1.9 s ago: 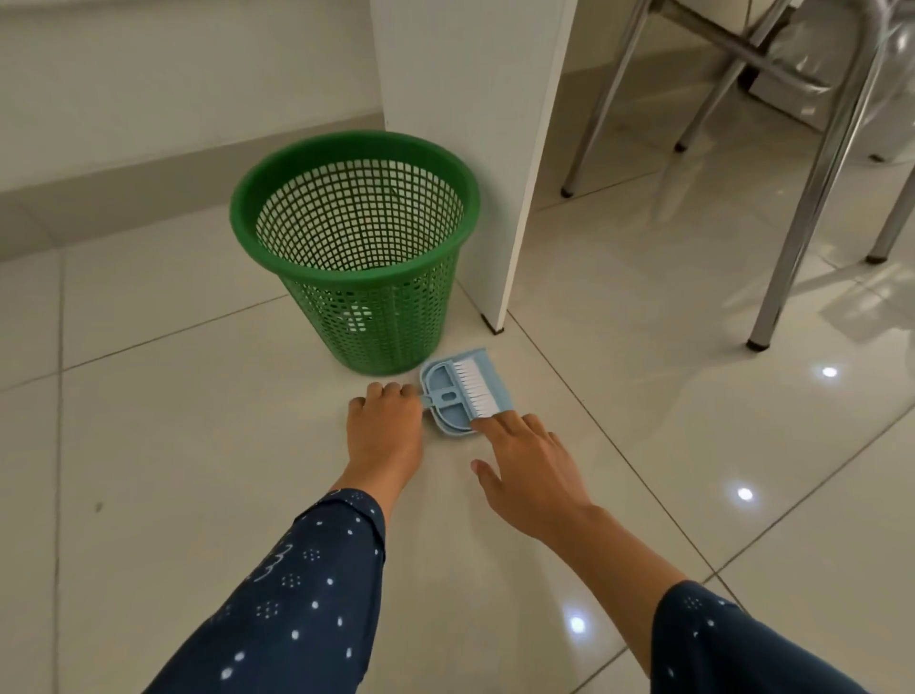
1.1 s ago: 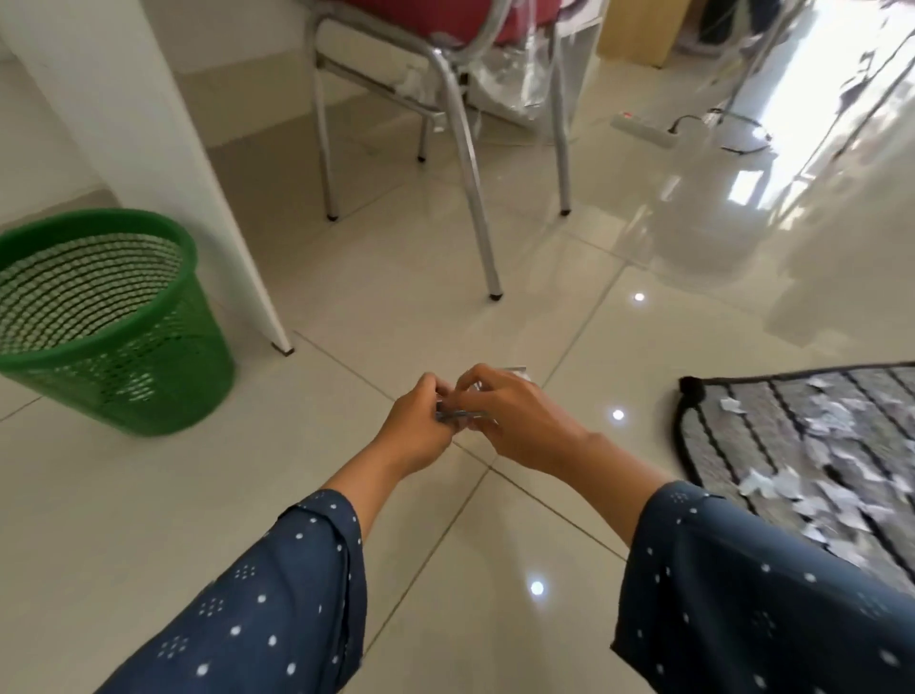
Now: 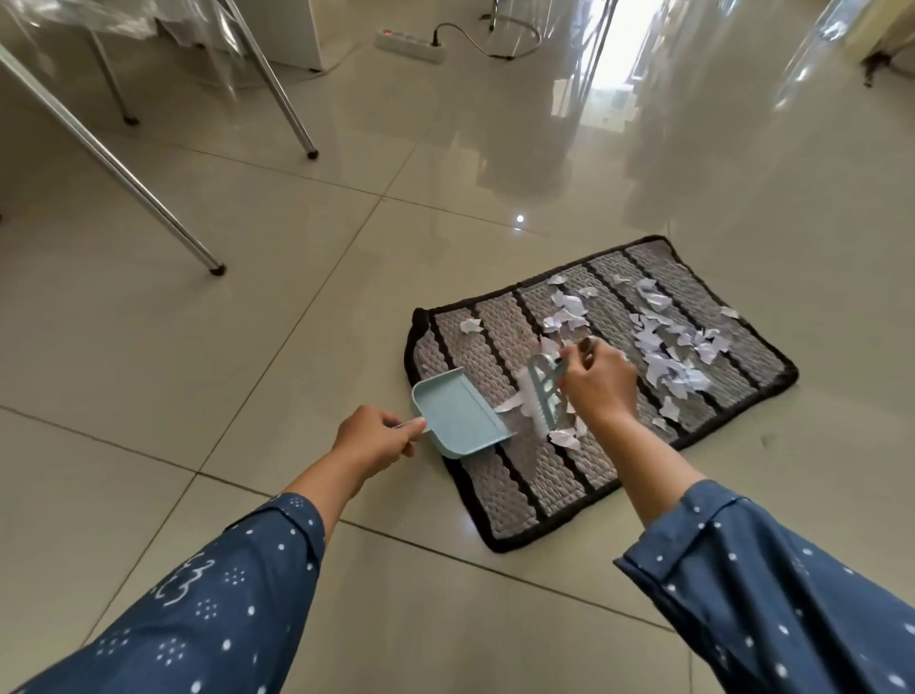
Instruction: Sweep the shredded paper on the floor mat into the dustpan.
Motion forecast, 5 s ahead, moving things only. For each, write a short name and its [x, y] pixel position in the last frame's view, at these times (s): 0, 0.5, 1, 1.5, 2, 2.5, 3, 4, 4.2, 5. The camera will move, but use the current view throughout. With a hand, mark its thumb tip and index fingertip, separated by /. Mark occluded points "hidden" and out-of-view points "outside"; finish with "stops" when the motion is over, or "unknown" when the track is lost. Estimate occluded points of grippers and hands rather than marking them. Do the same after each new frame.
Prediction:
small light blue dustpan: [457, 414] [451, 398] [484, 405] [506, 374] [519, 361] [518, 378] [543, 401] [542, 409] [538, 408] [513, 419]
small blue hand brush: [545, 388] [474, 318] [530, 353] [559, 319] [573, 306] [574, 338] [596, 351] [615, 374] [609, 376] [593, 375]
bunch of shredded white paper: [563, 369] [563, 369] [555, 385] [566, 388] [566, 384] [562, 395] [567, 408] [561, 415] [546, 417] [530, 428]
left hand: [423, 416]/[415, 438] [413, 390]/[406, 419] [446, 391]/[438, 418] [471, 362]/[464, 385] [487, 350]/[480, 372] [485, 364]/[473, 386] [505, 386]/[494, 408] [504, 395]/[495, 419] [504, 395]/[495, 419] [477, 407]/[468, 428]
right hand: [569, 350]/[562, 364] [490, 309]/[493, 313] [541, 338]/[545, 347] [578, 294]/[580, 300] [586, 308]/[586, 309] [587, 340]/[587, 345] [595, 347]/[598, 368] [613, 363]/[616, 390] [617, 343]/[615, 369] [592, 369]/[594, 393]

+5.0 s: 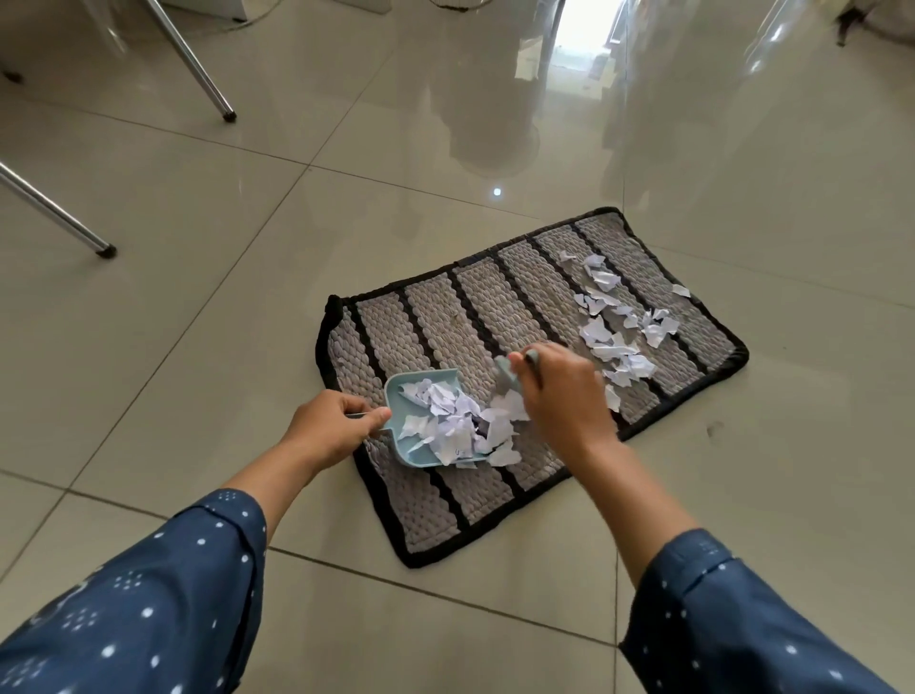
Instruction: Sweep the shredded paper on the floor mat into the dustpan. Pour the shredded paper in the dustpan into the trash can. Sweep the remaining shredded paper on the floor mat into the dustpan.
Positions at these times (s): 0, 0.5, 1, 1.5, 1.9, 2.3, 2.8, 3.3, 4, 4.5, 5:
small light blue dustpan: [427, 418] [411, 416] [391, 463] [400, 464] [233, 391] [104, 369] outside outside hidden outside [61, 299]
small blue hand brush: [512, 368] [452, 390] [508, 402] [440, 434] [265, 339] [120, 305] outside outside outside outside [96, 256]
bunch of shredded white paper: [457, 424] [429, 430] [410, 473] [407, 466] [242, 388] [113, 365] outside outside hidden hidden hidden
left hand: [389, 405]/[381, 429] [368, 407]/[361, 435] [348, 453]/[330, 489] [355, 454]/[346, 488] [135, 393]/[145, 430] outside/[16, 420] outside unknown
right hand: [514, 361]/[518, 387] [460, 353]/[464, 377] [509, 390]/[510, 424] [451, 378]/[456, 415] [216, 258]/[241, 294] [52, 204]/[94, 242] outside unknown

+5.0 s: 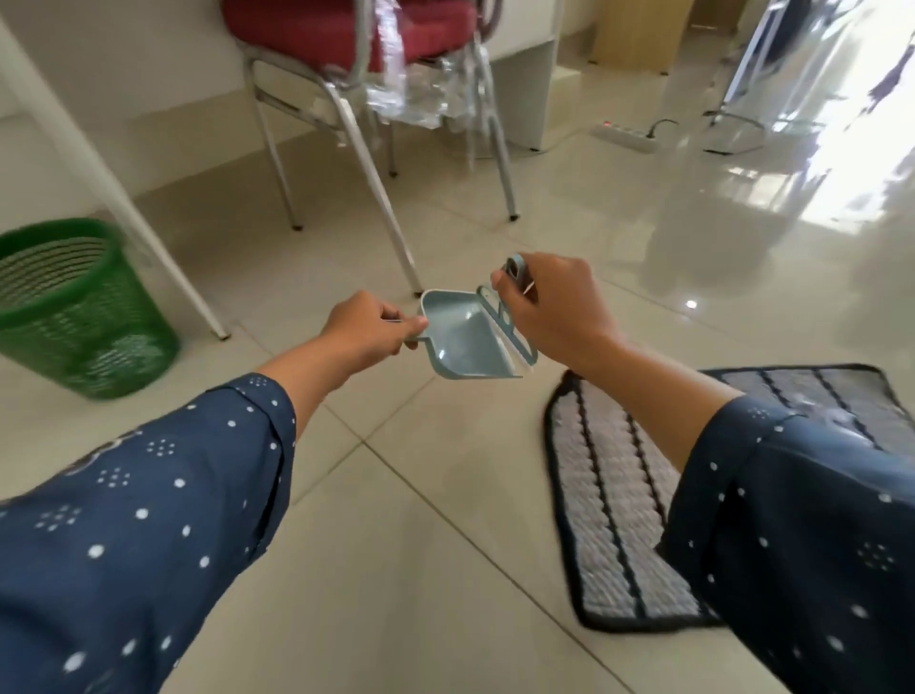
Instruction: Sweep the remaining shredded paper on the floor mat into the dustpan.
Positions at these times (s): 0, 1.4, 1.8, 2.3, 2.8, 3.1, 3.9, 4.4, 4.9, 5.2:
small light blue dustpan: [465, 335] [773, 452] [790, 459] [814, 480] [815, 487] [816, 491] [801, 488] [775, 539] stops
small blue hand brush: [508, 321] [846, 389] [885, 457] outside outside outside [870, 482] outside outside [859, 545]
bunch of shredded white paper: hidden [897, 492] [900, 506] [905, 514] outside outside [888, 513] [830, 555] [853, 564] [844, 558]
left hand: [428, 316]/[417, 346] [741, 427]/[725, 446] [758, 435]/[741, 452] [784, 451]/[763, 465] [784, 458]/[762, 475] [786, 463]/[765, 479] [764, 465]/[749, 486] [739, 512]/[722, 529] [739, 517]/[723, 535] [740, 517]/[726, 535]
right hand: [501, 270]/[512, 299] [871, 379]/[869, 385] [906, 439]/[909, 452] outside outside outside [882, 469]/[872, 484] outside outside [887, 498]/[880, 538]

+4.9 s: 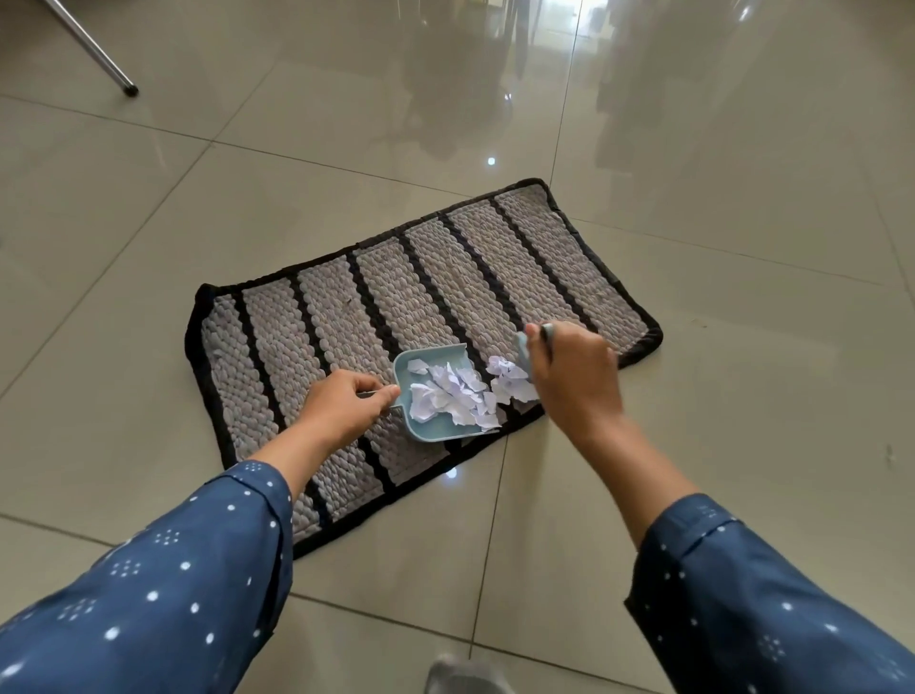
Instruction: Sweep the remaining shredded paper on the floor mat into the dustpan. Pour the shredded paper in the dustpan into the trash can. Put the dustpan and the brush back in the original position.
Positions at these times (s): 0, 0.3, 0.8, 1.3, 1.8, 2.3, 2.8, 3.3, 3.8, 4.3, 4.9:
small light blue dustpan: [439, 392] [439, 392] [337, 351] [28, 299] outside outside hidden hidden hidden outside outside
small blue hand brush: [526, 345] [482, 368] [386, 305] [69, 220] outside outside outside outside hidden outside outside
bunch of shredded white paper: [462, 393] [451, 393] [356, 348] [54, 292] outside outside outside hidden hidden hidden hidden
left hand: [398, 382]/[393, 405] [396, 382]/[394, 404] [284, 357]/[290, 383] outside outside unknown
right hand: [526, 326]/[531, 362] [492, 314]/[499, 353] [384, 233]/[390, 266] outside/[37, 161] outside unknown

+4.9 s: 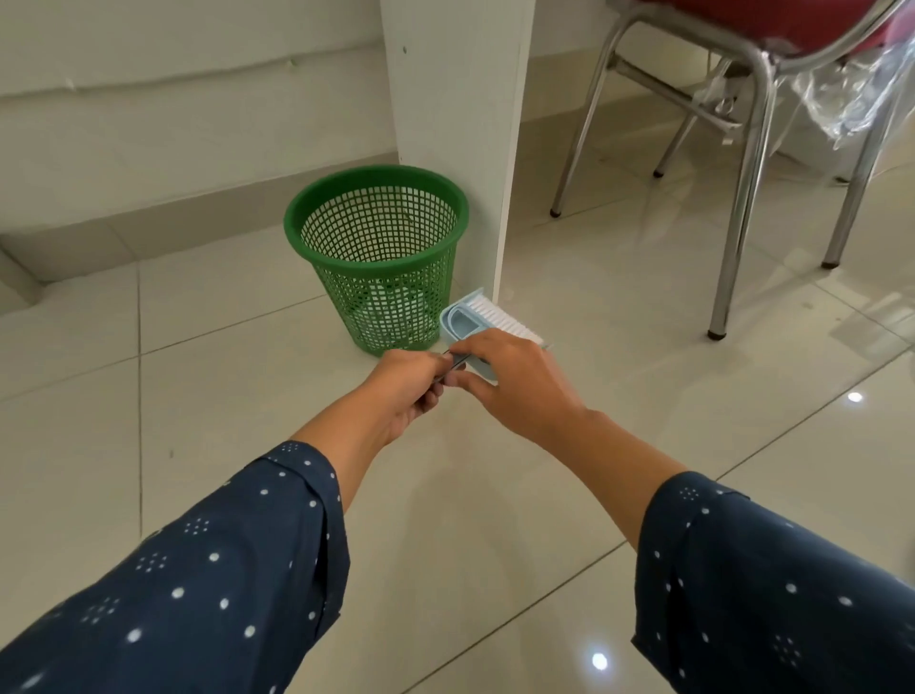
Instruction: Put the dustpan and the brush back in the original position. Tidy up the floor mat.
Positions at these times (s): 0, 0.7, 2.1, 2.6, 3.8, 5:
small light blue dustpan: [488, 339] [442, 373] hidden hidden hidden hidden
small blue hand brush: [480, 325] [435, 374] hidden hidden hidden hidden
left hand: [452, 364]/[463, 369] [409, 392]/[396, 374] outside outside outside/[882, 585] outside/[878, 427]
right hand: [446, 374]/[451, 349] [457, 416]/[470, 382] outside outside outside outside

